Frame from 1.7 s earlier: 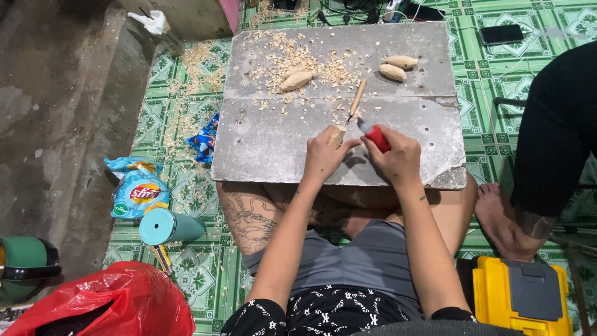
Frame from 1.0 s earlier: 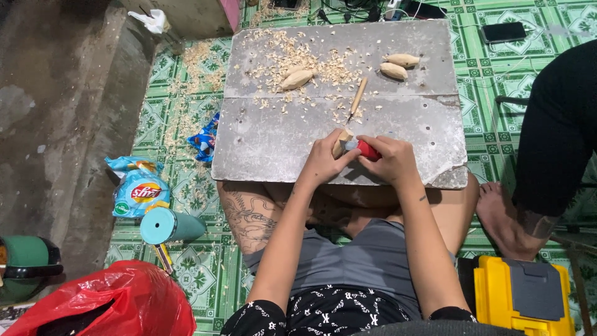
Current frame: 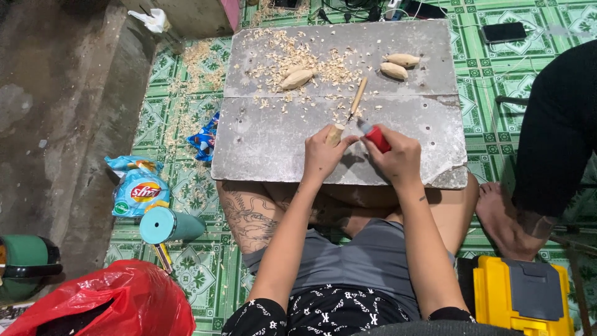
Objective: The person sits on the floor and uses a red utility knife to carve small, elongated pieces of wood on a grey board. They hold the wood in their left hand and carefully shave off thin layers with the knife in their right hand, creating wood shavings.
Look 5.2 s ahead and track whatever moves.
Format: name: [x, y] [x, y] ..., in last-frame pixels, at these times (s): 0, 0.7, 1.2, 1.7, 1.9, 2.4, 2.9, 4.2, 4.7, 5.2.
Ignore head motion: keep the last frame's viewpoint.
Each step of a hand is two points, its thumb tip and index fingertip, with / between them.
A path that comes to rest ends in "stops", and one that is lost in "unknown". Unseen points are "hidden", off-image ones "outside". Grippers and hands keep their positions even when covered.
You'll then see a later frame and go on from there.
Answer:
red utility knife: [376, 137] [366, 150] [367, 146] [366, 145] [366, 146] [361, 134] [357, 118] [358, 69] [355, 58] [358, 68]
small elongated wood piece: [334, 135] [340, 142] [339, 138] [338, 138] [338, 140] [333, 129] [329, 113] [327, 69] [323, 61] [323, 68]
left hand: [358, 137]/[338, 142] [361, 152]/[348, 145] [363, 148]/[344, 142] [362, 147]/[345, 141] [360, 148]/[348, 139] [355, 140]/[346, 133] [357, 118]/[338, 120] [351, 71]/[330, 76] [347, 63]/[332, 67] [341, 74]/[330, 74]
right hand: [364, 142]/[373, 128] [354, 155]/[360, 141] [355, 151]/[362, 136] [356, 149]/[363, 135] [357, 151]/[362, 135] [353, 142]/[356, 124] [352, 125]/[352, 107] [353, 75]/[351, 58] [350, 66]/[348, 45] [351, 76]/[350, 56]

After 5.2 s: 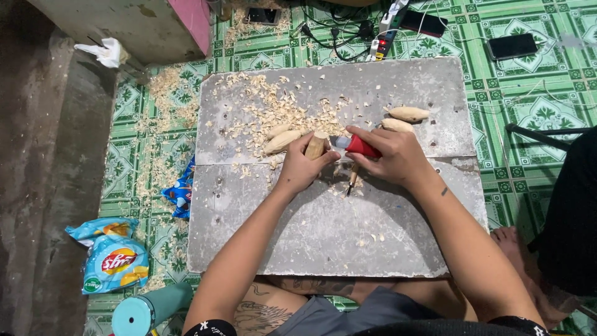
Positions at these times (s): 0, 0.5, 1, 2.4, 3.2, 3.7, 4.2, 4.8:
red utility knife: [358, 146] [350, 157] [350, 154] [348, 152] [350, 149] [350, 151] [355, 142] [355, 145]
left hand: [339, 156]/[324, 152] [344, 165]/[334, 153] [344, 159]/[324, 157] [341, 156]/[321, 150] [342, 152]/[322, 145] [344, 157]/[322, 156] [338, 146]/[317, 153] [321, 138]/[320, 159]
right hand: [350, 155]/[347, 131] [343, 168]/[336, 145] [345, 164]/[341, 142] [343, 162]/[339, 138] [343, 157]/[340, 134] [344, 160]/[341, 138] [347, 150]/[345, 125] [345, 152]/[346, 131]

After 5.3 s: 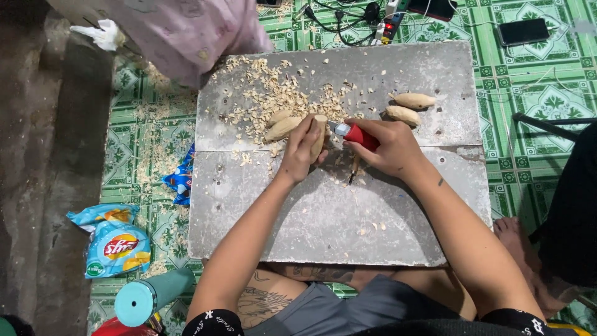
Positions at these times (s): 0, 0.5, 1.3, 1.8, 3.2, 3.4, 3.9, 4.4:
left hand: [315, 126]/[325, 129] [331, 134]/[331, 123] [347, 148]/[326, 144] [349, 143]/[324, 142] [347, 148]/[323, 149] [348, 145]/[322, 148] [340, 134]/[315, 142] [345, 143]/[325, 136]
right hand: [348, 144]/[349, 123] [348, 146]/[346, 124] [348, 151]/[344, 130] [345, 146]/[346, 124] [348, 151]/[342, 126] [348, 149]/[345, 124] [352, 135]/[355, 112] [347, 144]/[347, 120]

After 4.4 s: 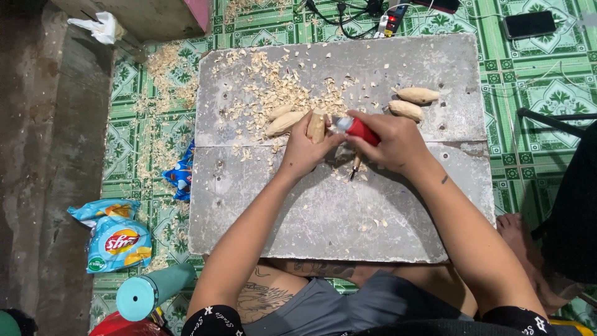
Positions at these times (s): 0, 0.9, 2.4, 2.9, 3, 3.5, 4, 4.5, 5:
red utility knife: [359, 131] [358, 125] [350, 134] [368, 104] [380, 97] [387, 90] [385, 106] [397, 90] [362, 122]
small elongated wood piece: [316, 128] [312, 128] [286, 117] [288, 115] [294, 118] [307, 119] [311, 122] stops
left hand: [347, 137]/[326, 130] [343, 128]/[320, 136] [313, 107]/[300, 108] [312, 108]/[303, 107] [318, 114]/[310, 109] [326, 123]/[323, 113] [328, 126]/[326, 118] [329, 127]/[327, 118] [341, 136]/[331, 123]
right hand: [349, 138]/[349, 115] [350, 130]/[355, 107] [367, 152]/[344, 115] [365, 126]/[364, 111] [374, 114]/[377, 110] [385, 102]/[386, 116] [383, 116]/[381, 92] [393, 97]/[379, 92] [356, 130]/[357, 113]

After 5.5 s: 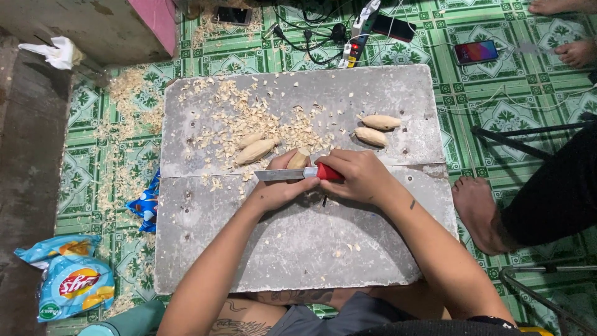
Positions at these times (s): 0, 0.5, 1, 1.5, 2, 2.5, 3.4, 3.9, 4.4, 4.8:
red utility knife: [317, 172] [317, 173] [316, 171] [316, 167] [317, 163] [317, 159] [318, 162] [319, 162] [338, 152] [334, 156]
left hand: [320, 179]/[310, 170] [318, 180]/[310, 170] [319, 178]/[304, 173] [321, 173]/[302, 174] [318, 167]/[299, 172] [319, 162]/[297, 163] [317, 165]/[301, 168] [314, 169]/[303, 176] [315, 174]/[312, 152] [323, 177]/[319, 155]
right hand: [318, 181]/[319, 164] [319, 181]/[318, 163] [319, 179]/[319, 160] [319, 176]/[320, 157] [320, 173]/[322, 152] [320, 169]/[324, 150] [322, 172]/[324, 152] [321, 172]/[322, 153] [324, 164]/[331, 150] [320, 164]/[323, 156]

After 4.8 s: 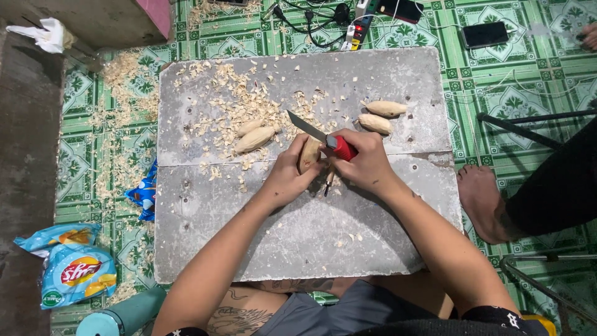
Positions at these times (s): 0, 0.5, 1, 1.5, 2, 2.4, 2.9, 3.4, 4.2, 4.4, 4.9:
red utility knife: [336, 144] [347, 133] [379, 114] [346, 135] [337, 143] [367, 123] [338, 136] [319, 157] [320, 148] [320, 145] [319, 151]
small elongated wood piece: [309, 154] [311, 152] [308, 154] [306, 151] [309, 154] [313, 158] [298, 150] [301, 151] [291, 149] [290, 148] [294, 148]
left hand: [325, 165]/[321, 143] [321, 165]/[321, 140] [318, 167]/[321, 143] [318, 163]/[313, 139] [324, 166]/[319, 140] [327, 170]/[323, 144] [312, 160]/[312, 145] [316, 158]/[309, 152] [321, 153]/[290, 137] [322, 154]/[294, 141] [322, 157]/[306, 147]
right hand: [321, 152]/[324, 144] [328, 141]/[325, 141] [353, 118]/[353, 118] [325, 147]/[330, 139] [322, 152]/[324, 147] [342, 130]/[344, 129] [334, 149]/[328, 127] [321, 165]/[316, 143] [324, 159]/[323, 131] [323, 158]/[324, 130] [323, 163]/[321, 134]

